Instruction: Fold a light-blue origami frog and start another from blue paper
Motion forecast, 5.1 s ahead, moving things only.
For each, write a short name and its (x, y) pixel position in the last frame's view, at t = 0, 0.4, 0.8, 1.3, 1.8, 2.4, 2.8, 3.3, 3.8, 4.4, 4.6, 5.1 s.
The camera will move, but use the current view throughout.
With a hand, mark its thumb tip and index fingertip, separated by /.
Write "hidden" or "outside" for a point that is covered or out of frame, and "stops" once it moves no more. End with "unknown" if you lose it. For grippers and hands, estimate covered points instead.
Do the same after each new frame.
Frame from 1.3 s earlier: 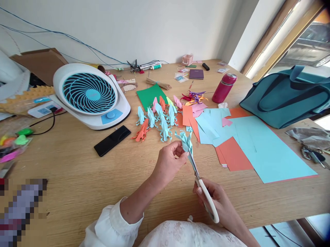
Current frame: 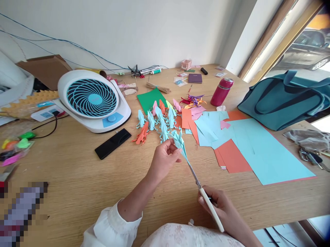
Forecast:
light-blue origami frog: (179, 142) (177, 157) (180, 172) (191, 181) (186, 176) (186, 175) (184, 176) stops
white-handled scissors: (202, 192) (235, 181) (266, 171) (270, 174) stops
left hand: (184, 150)/(182, 148) (182, 164)/(180, 161) (185, 183)/(182, 177) (196, 194)/(193, 189) (192, 179)/(189, 180) (189, 176)/(188, 179) stops

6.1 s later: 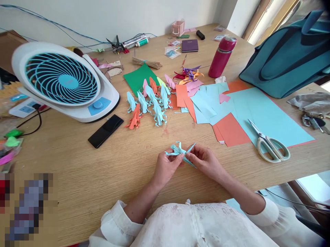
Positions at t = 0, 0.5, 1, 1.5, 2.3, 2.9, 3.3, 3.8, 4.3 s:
light-blue origami frog: (180, 151) (181, 152) (179, 150) (181, 150) (181, 152) (185, 155) (191, 149) stops
left hand: (186, 154)/(184, 156) (188, 156)/(184, 157) (186, 155)/(181, 155) (184, 156)/(180, 154) (184, 156)/(175, 152) (190, 164)/(180, 162) (183, 159)/(188, 159) (183, 161)/(188, 161) (183, 160)/(186, 161)
right hand: (185, 153)/(189, 158) (185, 153)/(190, 159) (185, 154)/(190, 159) (183, 156)/(189, 160) (185, 155)/(188, 158) (185, 164)/(187, 159) (187, 150)/(190, 152) stops

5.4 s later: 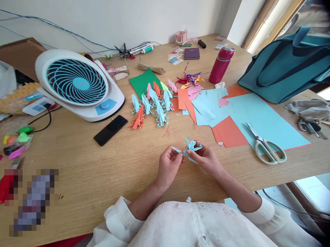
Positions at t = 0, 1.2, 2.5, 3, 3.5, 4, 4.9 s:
left hand: (183, 153)/(181, 155) (185, 153)/(182, 154) (188, 155)/(185, 157) (188, 156)/(184, 157) (189, 159)/(183, 161) (184, 153)/(187, 159) (184, 157)/(183, 152)
right hand: (186, 152)/(190, 153) (184, 158)/(186, 149) (187, 155)/(187, 149) (188, 152)/(191, 155) (188, 154)/(191, 153) (186, 159)/(187, 155) (186, 156)/(190, 153)

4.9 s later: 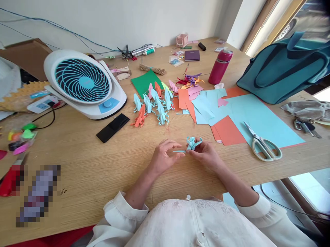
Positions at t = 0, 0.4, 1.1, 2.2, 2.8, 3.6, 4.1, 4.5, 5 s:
light-blue origami frog: (191, 144) (192, 147) (186, 145) (185, 143) (181, 141) (177, 145) (175, 147) stops
left hand: (184, 153)/(183, 148) (185, 153)/(183, 155) (185, 152)/(182, 155) (180, 149)/(177, 145) (186, 148)/(184, 145) (184, 149)/(185, 148) (183, 150)/(181, 154) (182, 149)/(182, 153) (183, 151)/(180, 155)

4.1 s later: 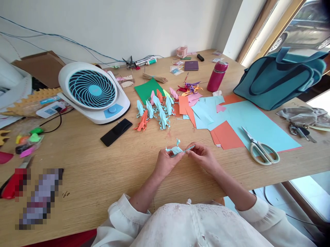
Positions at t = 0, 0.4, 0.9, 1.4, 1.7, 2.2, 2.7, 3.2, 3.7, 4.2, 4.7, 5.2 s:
right hand: (186, 150)/(188, 153) (185, 150)/(187, 153) (185, 152)/(187, 153) (185, 151)/(187, 154) (185, 152)/(187, 155) (187, 151)/(188, 155) (186, 154)/(186, 156) (188, 158)/(183, 159) (188, 159)/(184, 159) (189, 160)/(184, 162) (187, 155)/(186, 155) (184, 155)/(186, 158)

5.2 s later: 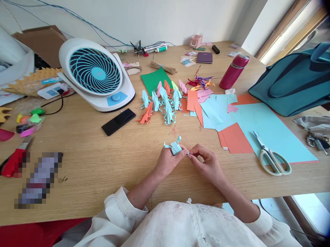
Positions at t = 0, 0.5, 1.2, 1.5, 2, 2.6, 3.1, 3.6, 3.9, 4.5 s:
left hand: (188, 151)/(186, 155) (186, 151)/(187, 155) (190, 153)/(187, 157) (189, 154)/(187, 156) (188, 153)/(187, 156) (188, 151)/(186, 155) (190, 154)/(185, 156) (191, 157)/(185, 160) (191, 157)/(186, 158) (188, 152)/(186, 155)
right hand: (189, 155)/(190, 159) (190, 154)/(192, 159) (191, 156)/(193, 161) (191, 156)/(193, 160) (191, 157)/(192, 160) (191, 156)/(190, 158) (193, 160)/(188, 160) (193, 163)/(185, 163) (195, 162)/(186, 163) (189, 156)/(191, 161)

